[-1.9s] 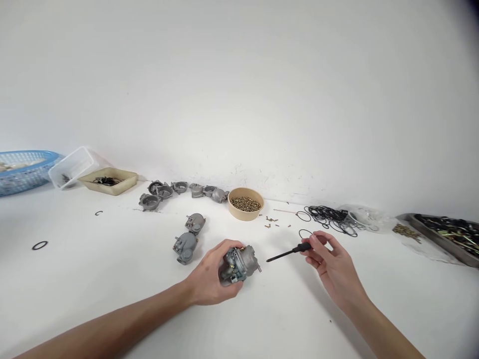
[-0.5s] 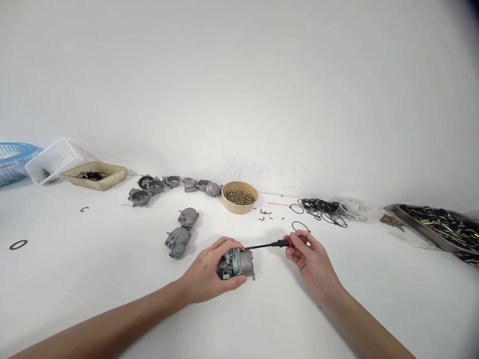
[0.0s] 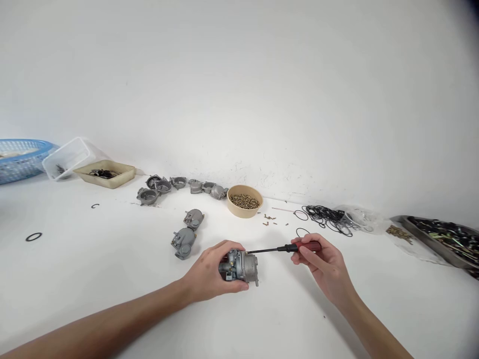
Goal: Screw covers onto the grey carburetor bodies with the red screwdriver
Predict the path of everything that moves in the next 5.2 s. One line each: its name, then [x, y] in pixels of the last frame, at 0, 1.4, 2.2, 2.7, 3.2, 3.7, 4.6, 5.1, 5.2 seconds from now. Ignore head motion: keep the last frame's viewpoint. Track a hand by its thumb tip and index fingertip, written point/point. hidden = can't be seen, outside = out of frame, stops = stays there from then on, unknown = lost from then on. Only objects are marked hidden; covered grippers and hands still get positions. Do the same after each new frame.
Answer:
red-handled screwdriver: [288, 248] [286, 260] stops
grey carburetor with cover: [239, 266] [234, 272] stops
left hand: [245, 286]/[246, 254] [236, 285]/[241, 258] [236, 287]/[240, 259] [236, 285]/[239, 259] [236, 285]/[239, 258] [237, 284]/[238, 258] [237, 287]/[240, 259] stops
right hand: [302, 245]/[304, 244] [297, 252]/[294, 253] [297, 257]/[293, 251] [297, 254]/[292, 251] [296, 256]/[291, 254] [294, 256]/[292, 256] [296, 255]/[290, 249] [296, 257]/[289, 245] [298, 251]/[289, 237]

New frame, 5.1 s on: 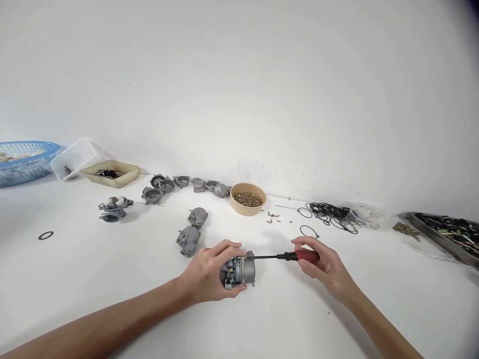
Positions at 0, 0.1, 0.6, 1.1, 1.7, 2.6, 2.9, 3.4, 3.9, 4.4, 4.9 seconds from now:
red-handled screwdriver: [288, 256] [288, 255] [289, 256] [290, 256] [289, 257] [291, 264] [294, 271] [291, 271] [286, 268] [285, 264] [281, 243]
left hand: [240, 284]/[244, 256] [240, 285]/[244, 256] [239, 285]/[245, 257] [240, 285]/[244, 257] [240, 283]/[244, 254] [239, 280]/[245, 261] [243, 297]/[244, 261] [239, 294]/[245, 259] [239, 289]/[242, 256] [240, 280]/[242, 254] [242, 285]/[246, 262]
right hand: [300, 255]/[293, 243] [303, 249]/[293, 235] [307, 243]/[292, 240] [306, 251]/[295, 247] [305, 251]/[296, 254] [302, 260]/[299, 265] [299, 275]/[299, 272] [297, 275]/[294, 274] [292, 264]/[295, 275] [292, 260]/[293, 268] [287, 251]/[285, 245]

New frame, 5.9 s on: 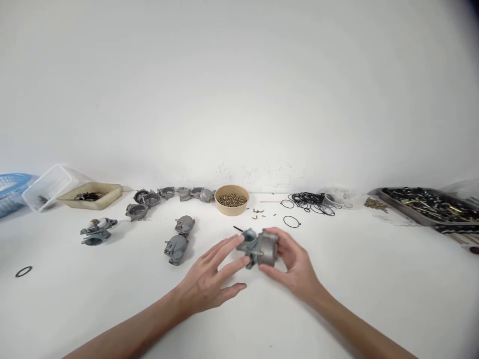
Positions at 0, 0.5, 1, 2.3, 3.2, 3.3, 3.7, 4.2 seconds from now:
grey carburetor with cover: [259, 248] [326, 215] [323, 213] hidden [318, 213] stops
grey carburetor body with white float: [97, 231] [97, 231] [97, 231] [97, 231] [106, 224] [119, 228] [203, 255] [218, 266]
left hand: [243, 279]/[248, 262] [227, 279]/[234, 275] [227, 280]/[234, 275] [222, 275]/[229, 277] [113, 227]/[105, 217] unknown
right hand: [261, 264]/[266, 232] [317, 216]/[327, 203] [316, 213]/[332, 199] unknown

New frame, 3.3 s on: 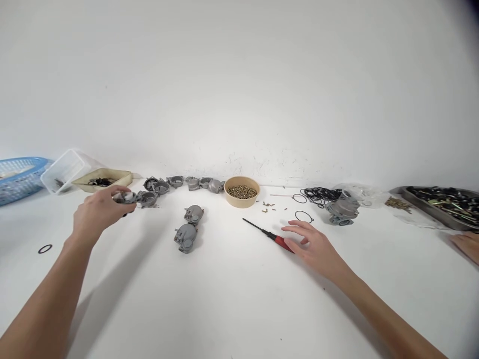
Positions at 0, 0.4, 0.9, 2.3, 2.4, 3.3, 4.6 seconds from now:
grey carburetor body with white float: [131, 214] [216, 246] [230, 258] [232, 261] stops
grey carburetor cover: [147, 198] [147, 198] [147, 198] [146, 199] [145, 200] [205, 248] [232, 249]
right hand: [286, 236]/[281, 231] [284, 242]/[277, 238] [285, 243]/[277, 239] [283, 248]/[276, 234] [284, 248]/[276, 235] [247, 284]/[242, 226] [229, 266]/[229, 242]

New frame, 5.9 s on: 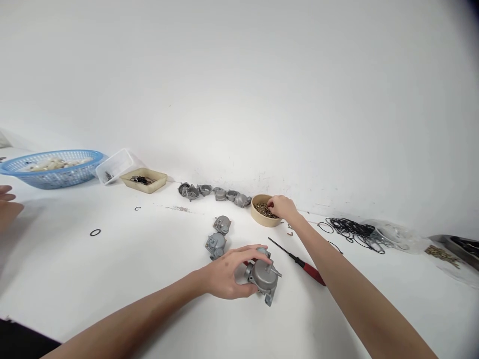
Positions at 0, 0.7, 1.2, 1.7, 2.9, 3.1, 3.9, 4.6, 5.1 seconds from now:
small brass screw: hidden hidden hidden hidden [288, 269] [289, 278] [287, 284] stops
left hand: [255, 295]/[272, 266] [256, 294]/[274, 271] [258, 302]/[275, 271] [268, 275]/[263, 247] [256, 269]/[262, 270] [255, 270]/[261, 273] [253, 272]/[259, 277] [260, 280]/[256, 277] [275, 312]/[276, 273]
right hand: [271, 207]/[268, 208] [270, 206]/[267, 207] [272, 206]/[265, 210] [280, 220]/[277, 222] [290, 271]/[288, 274] [290, 277]/[287, 280] [288, 288]/[286, 286] [283, 285]/[285, 286] [309, 278]/[309, 264]

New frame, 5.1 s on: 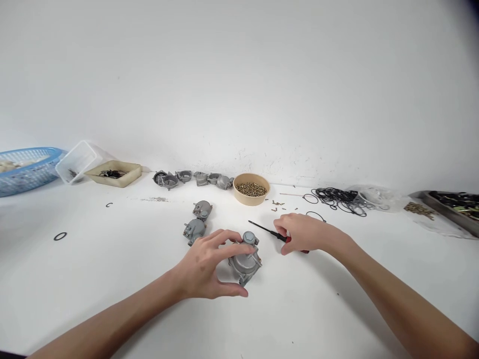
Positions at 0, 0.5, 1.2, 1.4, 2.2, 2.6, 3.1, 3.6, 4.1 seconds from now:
red-handled screwdriver: [279, 235] [289, 197] [268, 232] [267, 234] [266, 244] [272, 241] [269, 249] [267, 238] [267, 236]
grey carburetor body with white float: [245, 268] [240, 266] [239, 266] [239, 265] [239, 268] [239, 266] [237, 268] stops
left hand: [249, 290]/[252, 252] [246, 277]/[251, 251] [243, 272]/[251, 248] [243, 272]/[251, 248] [240, 273]/[249, 249] [253, 275]/[249, 250] [251, 272]/[247, 253] [248, 276]/[249, 246] [246, 277]/[249, 247]
right hand: [290, 250]/[290, 237] [295, 200]/[299, 197] [272, 220]/[270, 226] [269, 222]/[267, 228] [280, 240]/[263, 253] [278, 244]/[250, 249] [268, 251]/[241, 253] [267, 238]/[234, 227] [272, 235]/[240, 225]

